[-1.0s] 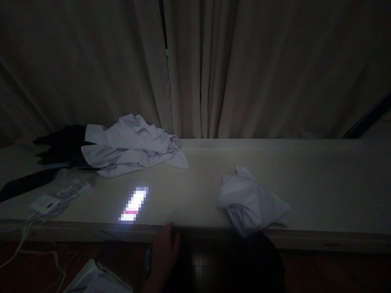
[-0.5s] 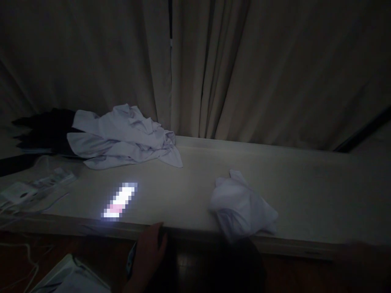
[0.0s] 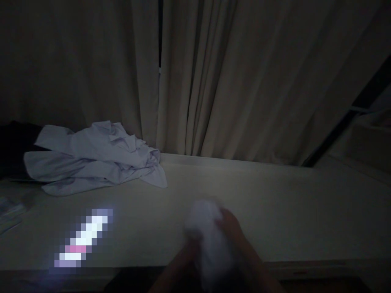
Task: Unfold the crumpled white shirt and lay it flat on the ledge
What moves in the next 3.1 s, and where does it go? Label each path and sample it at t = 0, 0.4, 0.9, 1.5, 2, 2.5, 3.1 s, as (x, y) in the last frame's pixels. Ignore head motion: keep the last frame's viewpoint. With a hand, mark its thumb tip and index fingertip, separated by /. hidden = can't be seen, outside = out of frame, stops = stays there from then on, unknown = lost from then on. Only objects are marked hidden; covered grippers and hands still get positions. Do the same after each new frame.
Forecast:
white collared shirt: (210, 240) (219, 195) (183, 232) (206, 231) (192, 241) (199, 236) (187, 219)
left hand: (207, 236)/(205, 229) (176, 201)/(176, 197) (152, 255)/(152, 235) (129, 224)/(132, 221) (149, 247)/(147, 252) (151, 218)/(150, 221) (142, 224)/(142, 220)
right hand: (218, 219)/(218, 212) (252, 190)/(255, 193) (227, 268)/(218, 244) (258, 201)/(255, 199) (213, 220)/(215, 209) (217, 200)/(218, 196) (230, 234)/(228, 226)

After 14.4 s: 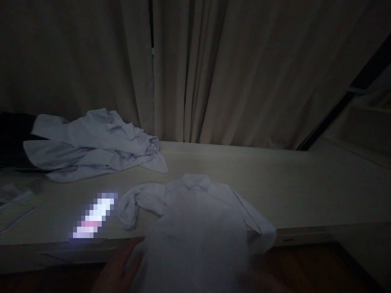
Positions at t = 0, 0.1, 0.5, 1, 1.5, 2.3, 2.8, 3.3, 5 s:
white collared shirt: (199, 232) (197, 223) (197, 223) (197, 223) (197, 223) (197, 223) (197, 223) (197, 223) (210, 189)
left hand: (147, 246)/(150, 233) (164, 238)/(166, 227) (173, 234)/(169, 212) (173, 223)/(164, 207) (176, 222)/(164, 207) (169, 217)/(157, 203) (174, 209)/(167, 196) (200, 231)/(196, 205) (215, 209)/(209, 188)

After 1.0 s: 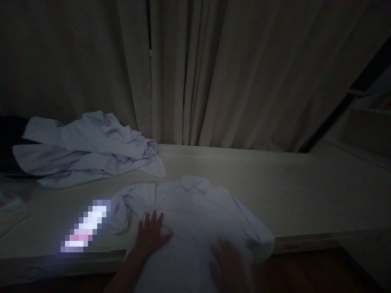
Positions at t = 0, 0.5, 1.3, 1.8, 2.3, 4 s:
white collared shirt: (194, 232) (194, 232) (194, 232) (194, 232) (194, 232) (210, 200)
left hand: (171, 233)/(162, 215) (174, 232)/(161, 215) (166, 226)/(154, 210) (172, 217)/(164, 203) (200, 240)/(196, 212) (215, 216)/(209, 194)
right hand: (217, 266)/(214, 249) (216, 264)/(214, 247) (210, 256)/(205, 231) (227, 238)/(227, 226) (252, 239)/(253, 236) (311, 202)/(304, 204)

